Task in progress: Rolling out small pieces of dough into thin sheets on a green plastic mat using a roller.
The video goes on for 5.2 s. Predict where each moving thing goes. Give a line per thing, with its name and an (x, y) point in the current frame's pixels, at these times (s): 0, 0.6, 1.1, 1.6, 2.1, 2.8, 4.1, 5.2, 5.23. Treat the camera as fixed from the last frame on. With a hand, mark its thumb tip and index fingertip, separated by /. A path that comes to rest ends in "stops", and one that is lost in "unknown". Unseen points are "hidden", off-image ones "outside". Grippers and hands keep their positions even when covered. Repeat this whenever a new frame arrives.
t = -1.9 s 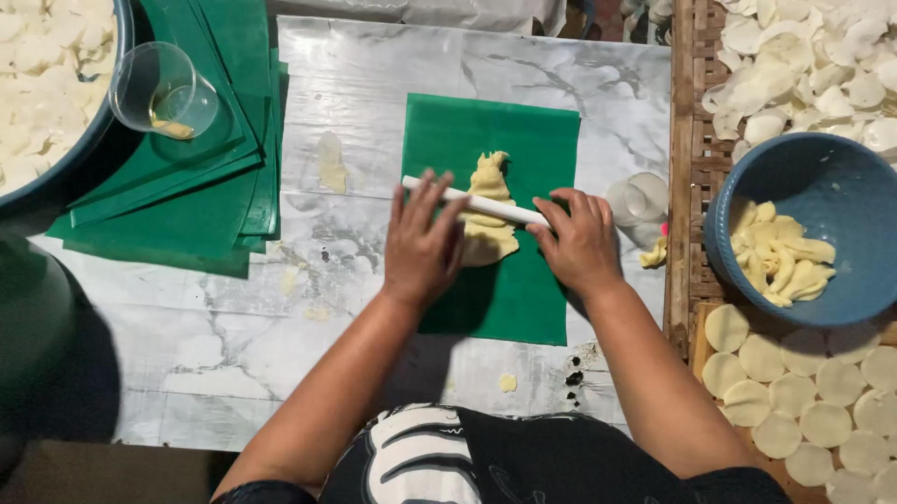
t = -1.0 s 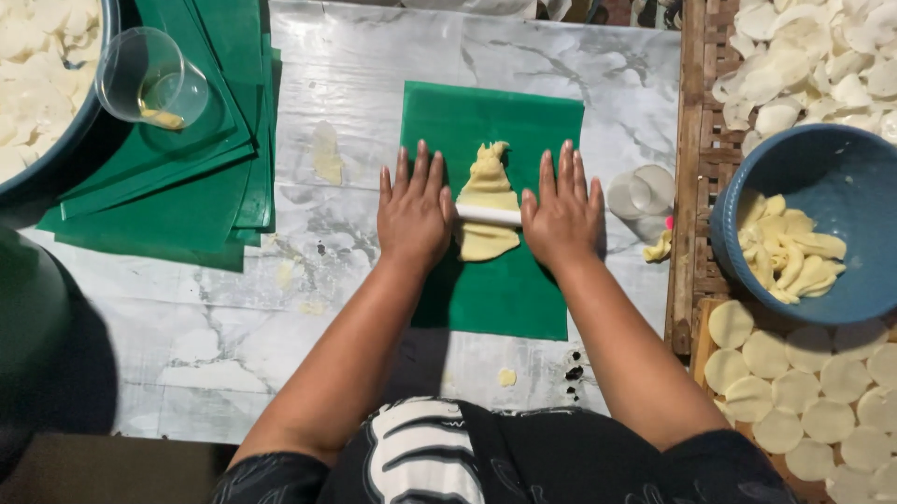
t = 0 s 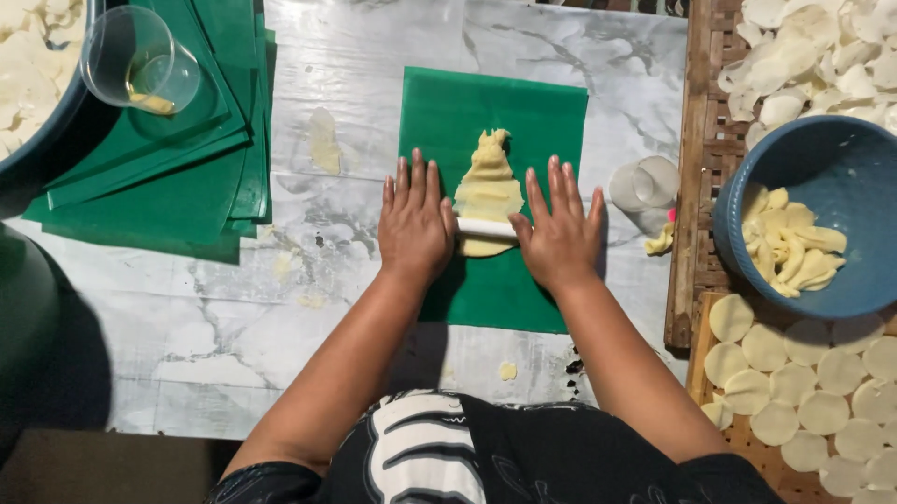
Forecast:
white rolling pin: (488, 230) (485, 256) (491, 201) (486, 245) (487, 260) (492, 195) (487, 229) (534, 221) (532, 220)
piece of yellow dough: (489, 196) (487, 201) (488, 206) (489, 205) (488, 210) stops
left hand: (450, 204)/(434, 164) (449, 260)/(437, 217) (450, 144)/(435, 103) (445, 247)/(437, 201) (451, 225)/(439, 183) (440, 195)/(452, 177) (451, 183)/(438, 141) (460, 251)/(447, 251) (460, 251)/(445, 248)
right hand: (509, 215)/(530, 173) (511, 267)/(540, 221) (515, 145)/(550, 98) (518, 244)/(547, 205) (520, 228)/(534, 190) (536, 217)/(532, 185) (517, 195)/(538, 157) (572, 274)/(579, 250) (572, 275)/(579, 250)

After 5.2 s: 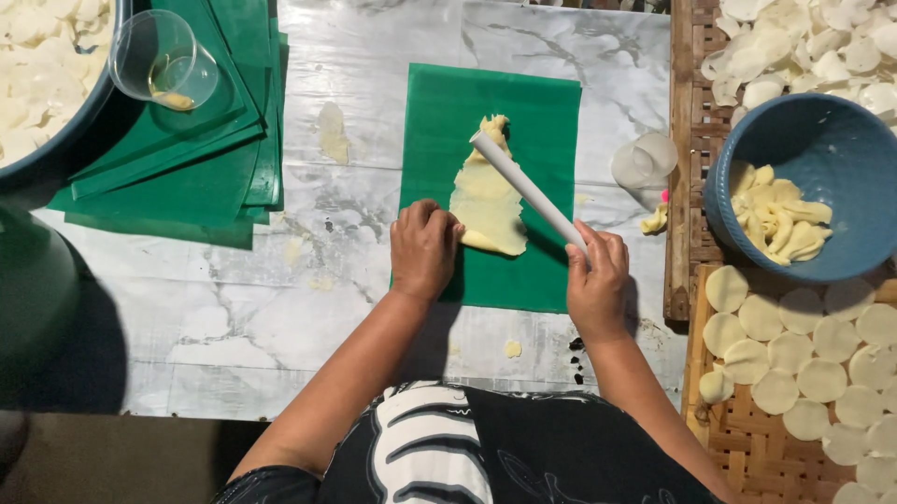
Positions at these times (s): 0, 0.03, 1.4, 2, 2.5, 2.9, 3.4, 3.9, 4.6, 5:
white rolling pin: (533, 195) (531, 194) (481, 249) (482, 217) (493, 235) (490, 268) (492, 206) (511, 179) (504, 187) (491, 176)
piece of yellow dough: (488, 195) (487, 195) (489, 191) (487, 191) (489, 196) (488, 198) (489, 195) (489, 197) (485, 214) (490, 213)
left hand: (462, 229)/(450, 229) (462, 229)/(448, 226) (435, 236)/(416, 199) (438, 191)/(428, 149) (444, 194)/(427, 156) (449, 272)/(442, 232) (450, 212)/(449, 168) (473, 198)/(471, 168) (463, 189)/(469, 156) (463, 152)/(456, 121)
right hand: (570, 245)/(576, 221) (570, 245)/(576, 221) (502, 261)/(526, 219) (510, 195)/(520, 158) (539, 195)/(551, 164) (523, 274)/(537, 233) (515, 225)/(538, 179) (502, 124)/(517, 94) (540, 175)/(558, 196) (531, 152)/(547, 182)

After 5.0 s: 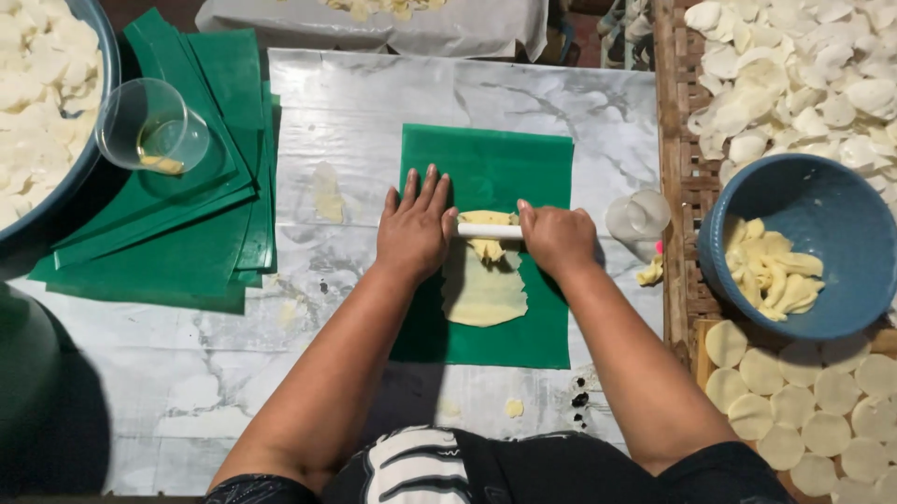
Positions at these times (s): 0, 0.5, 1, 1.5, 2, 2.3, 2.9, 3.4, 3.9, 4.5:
white rolling pin: (484, 231) (454, 241) (456, 240) (464, 257) (467, 260) (469, 277) (469, 295) (470, 281) (476, 298) (481, 346)
left hand: (455, 212)/(447, 179) (442, 211)/(431, 172) (445, 206)/(430, 167) (442, 202)/(425, 163) (441, 226)/(429, 187) (441, 266)/(429, 224) (436, 273)/(424, 232) (436, 249)/(422, 212) (434, 260)/(420, 214) (427, 351)/(434, 326)
right hand: (523, 206)/(540, 232) (523, 214)/(529, 202) (516, 218)/(532, 185) (520, 207)/(547, 174) (517, 239)/(537, 205) (514, 279)/(532, 243) (514, 283)/(530, 247) (511, 255)/(533, 222) (517, 256)/(528, 221) (532, 359)/(531, 337)

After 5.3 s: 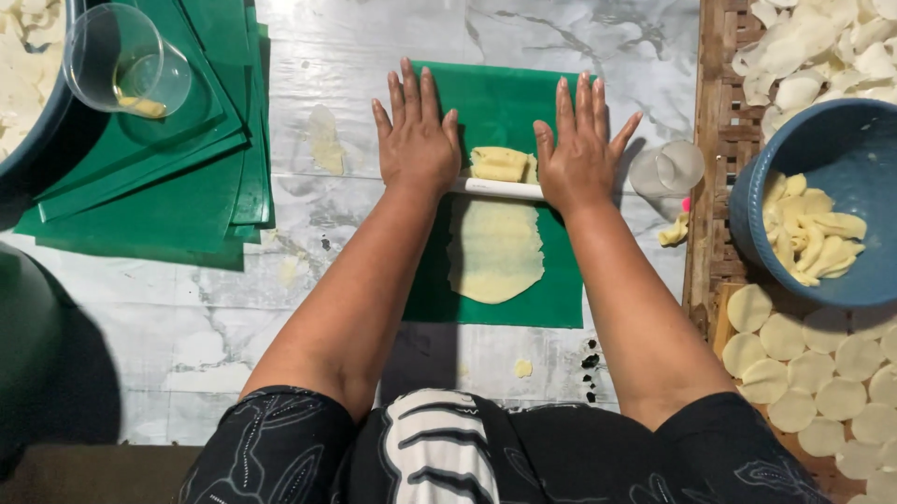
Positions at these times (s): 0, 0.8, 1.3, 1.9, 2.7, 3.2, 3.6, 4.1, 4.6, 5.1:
white rolling pin: (493, 189) (501, 166) (494, 157) (495, 162) (494, 198) (493, 164) (485, 223) (493, 171) (493, 205) (492, 217)
left hand: (451, 110)/(422, 69) (453, 139)/(437, 95) (449, 124)/(432, 72) (449, 120)/(433, 67) (450, 191)/(434, 148) (449, 117)/(433, 67) (442, 229)/(439, 192) (449, 113)/(433, 65) (445, 200)/(430, 156) (443, 176)/(426, 124)
right hand: (538, 121)/(562, 79) (526, 173)/(545, 132) (527, 139)/(552, 154) (539, 130)/(558, 87) (527, 209)/(549, 164) (529, 130)/(550, 90) (526, 257)/(535, 217) (532, 126)/(549, 85) (526, 206)/(549, 163) (530, 177)/(549, 132)

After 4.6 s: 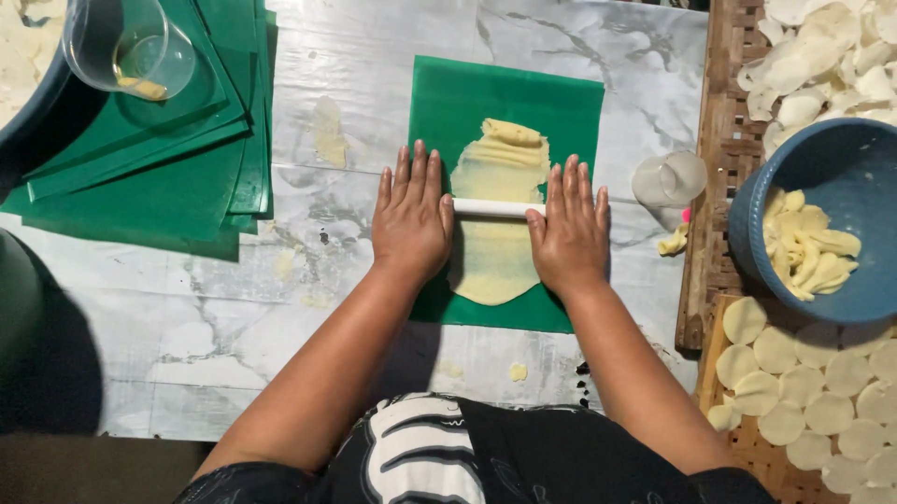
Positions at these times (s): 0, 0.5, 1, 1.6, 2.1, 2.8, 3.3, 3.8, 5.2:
white rolling pin: (496, 209) (495, 221) (500, 238) (493, 266) (496, 278) (498, 301) (495, 333) (496, 296) (500, 144)
piece of yellow dough: (499, 213) (497, 219) (500, 216) (497, 217) (499, 219) (498, 228) (497, 237) (497, 236) (496, 220)
left hand: (449, 201)/(435, 156) (447, 177)/(433, 123) (453, 176)/(424, 119) (448, 259)/(447, 213) (456, 244)/(447, 195) (451, 248)/(435, 199) (454, 320)/(441, 275) (439, 291)/(436, 283) (449, 84)/(438, 30)
right hand: (530, 211)/(555, 169) (534, 182)/(556, 138) (552, 182)/(582, 142) (530, 256)/(546, 217) (535, 247)/(539, 208) (545, 261)/(560, 221) (523, 338)/(530, 294) (562, 314)/(547, 293) (538, 93)/(560, 51)

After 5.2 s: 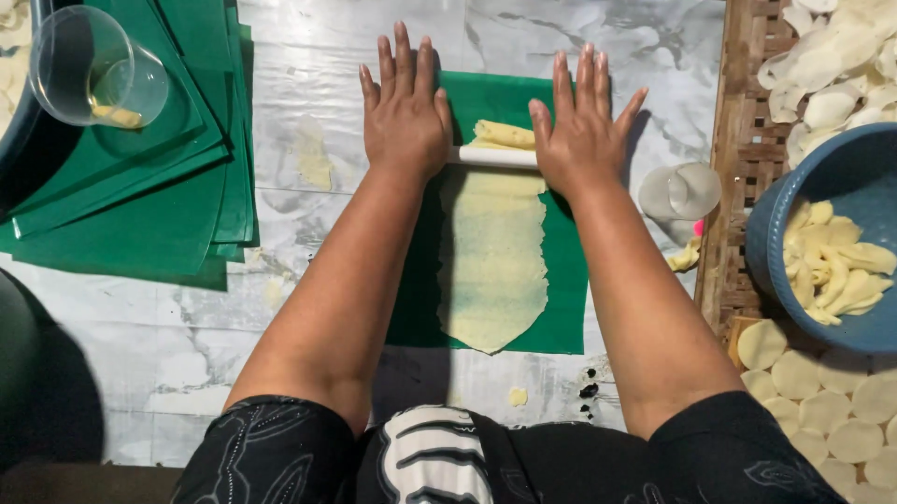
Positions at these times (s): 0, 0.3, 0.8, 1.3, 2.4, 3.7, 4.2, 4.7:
white rolling pin: (496, 157) (495, 187) (497, 154) (495, 178) (527, 172) (523, 156) (522, 170) (522, 152)
left hand: (439, 94)/(425, 36) (448, 156)/(432, 107) (451, 86)/(429, 39) (463, 204)/(460, 170) (461, 153)/(453, 106) (462, 125)/(447, 79) (462, 127)/(446, 82) (460, 97)/(449, 47)
right hand: (535, 102)/(560, 53) (528, 166)/(564, 118) (531, 107)/(555, 62) (512, 160)/(506, 143) (529, 174)/(562, 127) (516, 146)/(547, 99) (539, 146)/(567, 101) (540, 104)/(566, 59)

